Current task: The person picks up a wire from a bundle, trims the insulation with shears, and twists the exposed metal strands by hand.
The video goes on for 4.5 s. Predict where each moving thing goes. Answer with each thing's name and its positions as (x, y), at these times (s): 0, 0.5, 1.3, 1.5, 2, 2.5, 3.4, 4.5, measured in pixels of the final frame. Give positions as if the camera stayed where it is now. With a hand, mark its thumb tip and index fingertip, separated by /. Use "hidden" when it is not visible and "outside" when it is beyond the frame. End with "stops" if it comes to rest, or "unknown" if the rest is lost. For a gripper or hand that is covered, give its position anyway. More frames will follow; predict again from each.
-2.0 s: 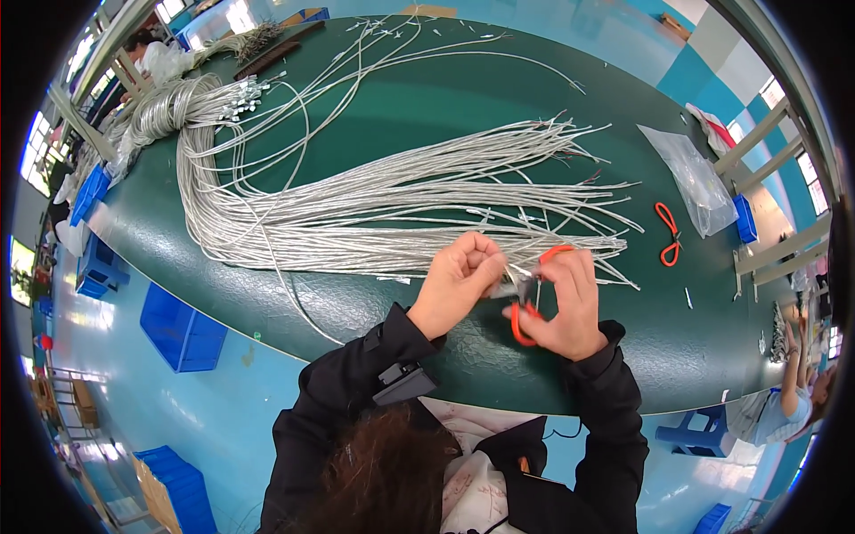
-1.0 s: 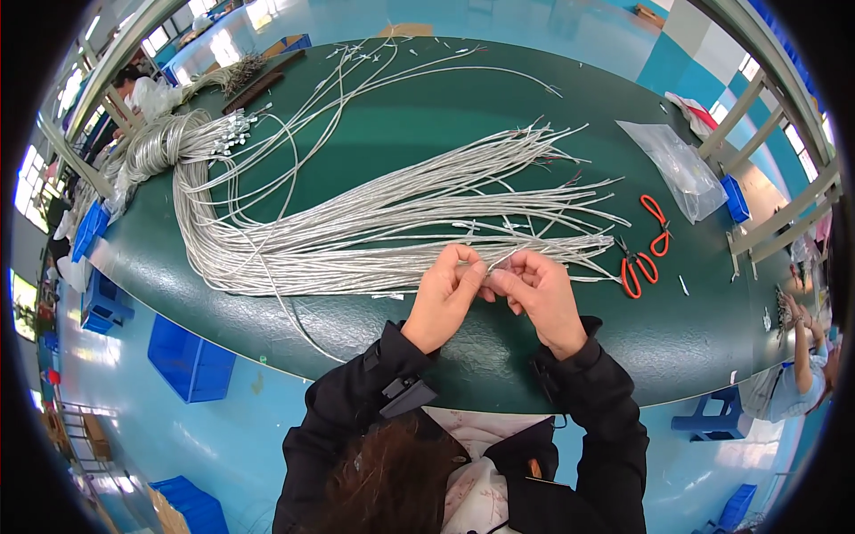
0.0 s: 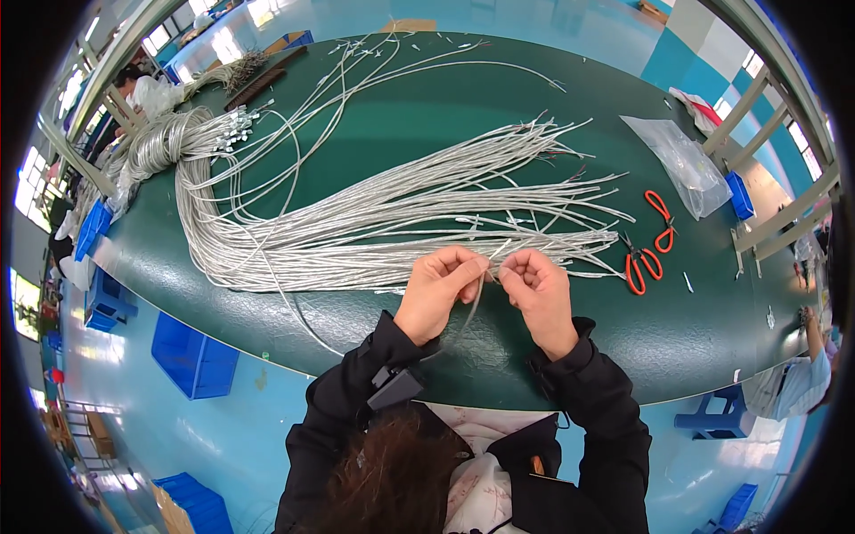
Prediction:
silver braided wire: (294, 312) (300, 310) (305, 309) (305, 308) (304, 307) (305, 307) (331, 318) (345, 316)
left hand: (481, 263)/(485, 268) (481, 261)/(482, 265) (485, 271)/(486, 260) (480, 268)/(480, 260) (483, 270)/(481, 267) (475, 259)/(476, 262) (482, 284)/(491, 255) (477, 272)/(479, 269)
right hand: (504, 271)/(504, 270) (489, 289)/(487, 288) (492, 288)/(486, 284) (490, 290)/(486, 287) (490, 289)/(486, 285) (496, 282)/(491, 280) (498, 275)/(486, 301) (496, 274)/(500, 272)

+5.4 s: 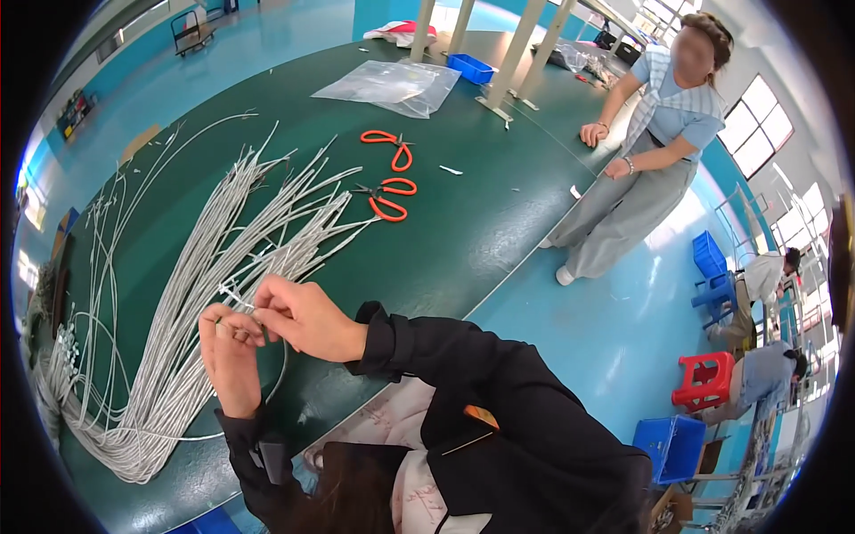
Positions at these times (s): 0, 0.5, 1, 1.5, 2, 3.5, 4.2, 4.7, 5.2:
silver braided wire: (195, 439) (195, 444) (195, 434) (200, 437) (247, 363) (188, 449) (192, 461) (192, 460) (179, 459)
left hand: (232, 323)/(239, 323) (244, 319)/(245, 320) (246, 322)/(246, 323) (252, 324)/(252, 331) (219, 330)/(223, 333) (257, 320)/(262, 321) (259, 319)/(261, 321) (264, 320)/(266, 318) (262, 330)/(269, 321)
right hand: (262, 314)/(265, 310) (259, 313)/(255, 299) (247, 306)/(248, 303) (254, 310)/(257, 311) (278, 253)/(272, 256) (271, 312)/(265, 303) (274, 290)/(263, 287) (277, 306)/(270, 304) (307, 240)/(300, 237)

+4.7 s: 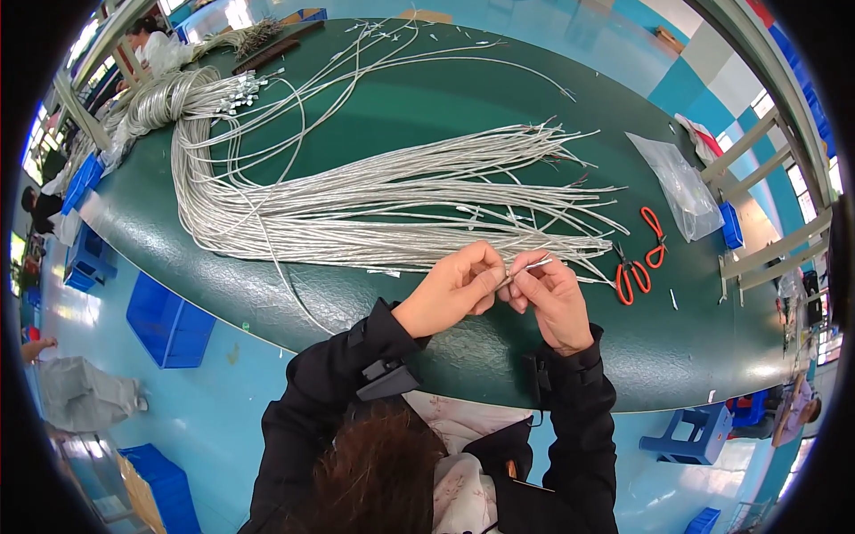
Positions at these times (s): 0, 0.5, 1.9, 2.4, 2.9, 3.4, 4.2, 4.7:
orange-handled shears: (629, 275) (629, 275) (534, 287) (521, 286) (522, 287) (523, 284) (522, 302) (522, 302)
left hand: (500, 276)/(500, 275) (492, 281)/(501, 280) (486, 253)/(493, 246) (485, 260)/(490, 250) (484, 260)/(488, 249) (484, 258)/(487, 250) (489, 265)/(496, 259) (490, 266)/(494, 254)
right hand: (519, 277)/(514, 270) (579, 254)/(574, 245) (524, 292)/(535, 261) (514, 288)/(529, 261) (510, 289)/(523, 269) (512, 288)/(524, 269) (528, 272)/(530, 256) (514, 266)/(512, 255)

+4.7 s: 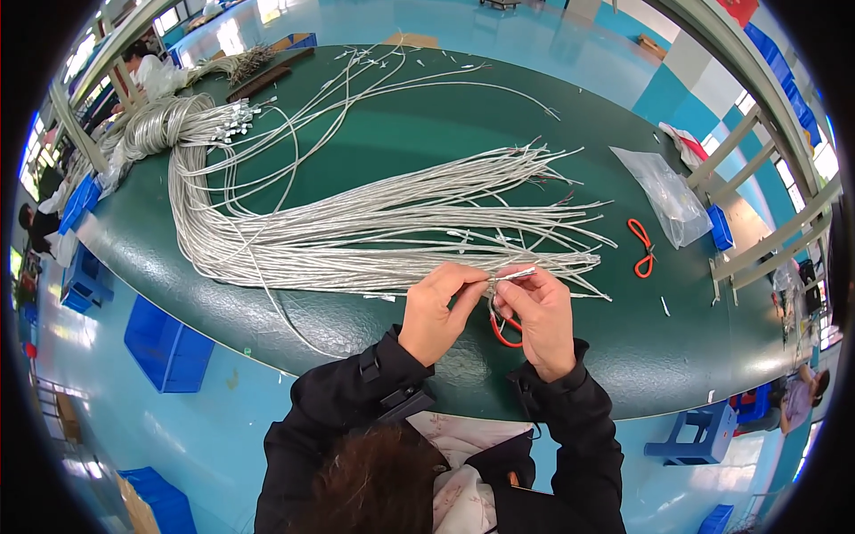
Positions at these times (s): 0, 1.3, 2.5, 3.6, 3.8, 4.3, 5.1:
silver braided wire: (281, 314) (281, 310) (288, 308) (299, 317) (299, 312) (303, 311) (314, 313)
left hand: (480, 287)/(483, 275) (483, 282)/(493, 275) (476, 290)/(478, 283) (452, 305)/(455, 286) (454, 316)/(461, 292) (462, 313)/(470, 297) (505, 314)/(507, 296)
right hand: (503, 286)/(501, 276) (554, 258)/(550, 248) (488, 294)/(486, 295) (493, 305)/(487, 301) (492, 307)/(483, 306) (480, 319)/(482, 313) (502, 302)/(499, 298)

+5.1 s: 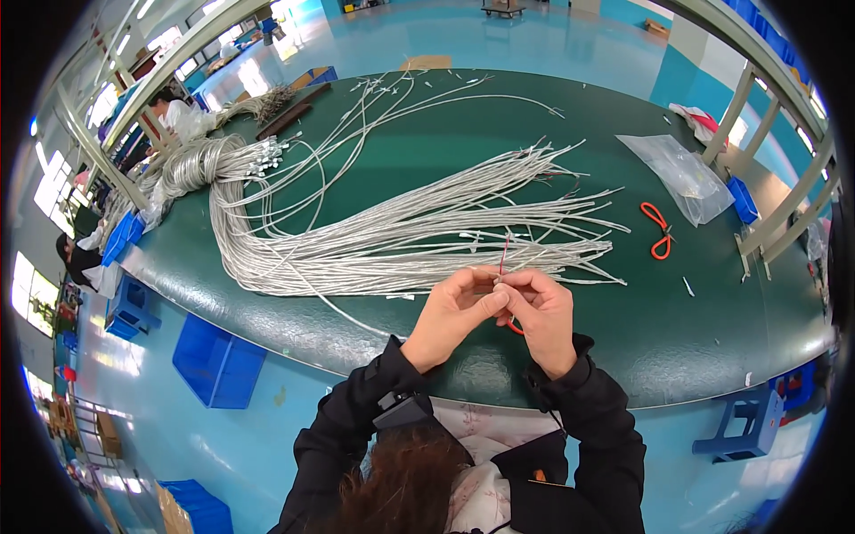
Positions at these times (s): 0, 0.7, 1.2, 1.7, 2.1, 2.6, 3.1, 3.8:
silver braided wire: (341, 312) (326, 308) (322, 309) (324, 305) (325, 307) (324, 307) (342, 323) (287, 212)
left hand: (503, 299)/(506, 282) (503, 279)/(513, 276) (504, 285)/(515, 286) (505, 286)/(515, 297) (505, 286)/(515, 296) (508, 301)/(519, 309) (515, 271)/(520, 260) (440, 323)/(439, 319)
right hand: (502, 289)/(500, 286) (525, 271)/(519, 267) (519, 278)/(518, 277) (521, 279)/(521, 274) (525, 279)/(526, 271) (582, 244)/(577, 243) (515, 296)/(510, 300) (583, 192)/(566, 197)

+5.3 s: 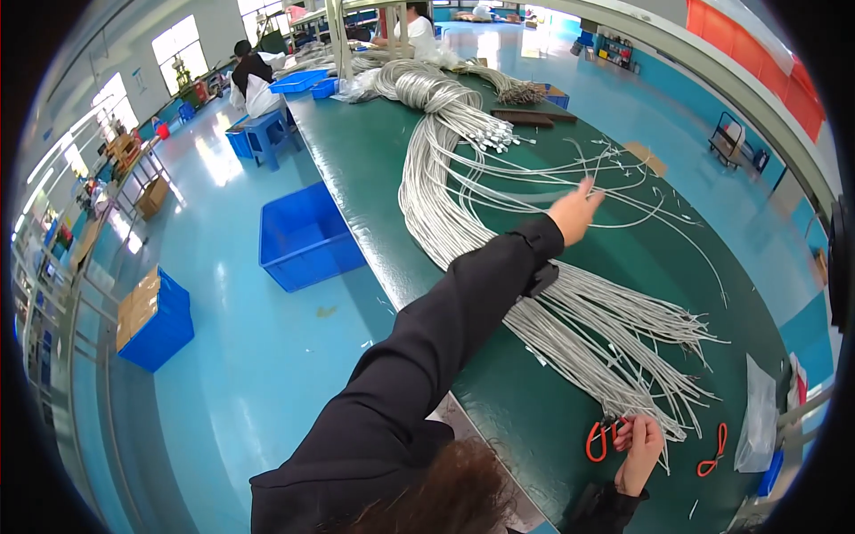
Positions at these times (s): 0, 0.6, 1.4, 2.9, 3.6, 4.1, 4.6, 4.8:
silver braided wire: hidden hidden (461, 217) (502, 333) (473, 319) (475, 328) stops
left hand: (590, 213)/(590, 199) (447, 203)/(448, 203) (456, 207)/(455, 208) (628, 420)/(631, 416) (621, 419)/(615, 425) (628, 414)/(618, 428) stops

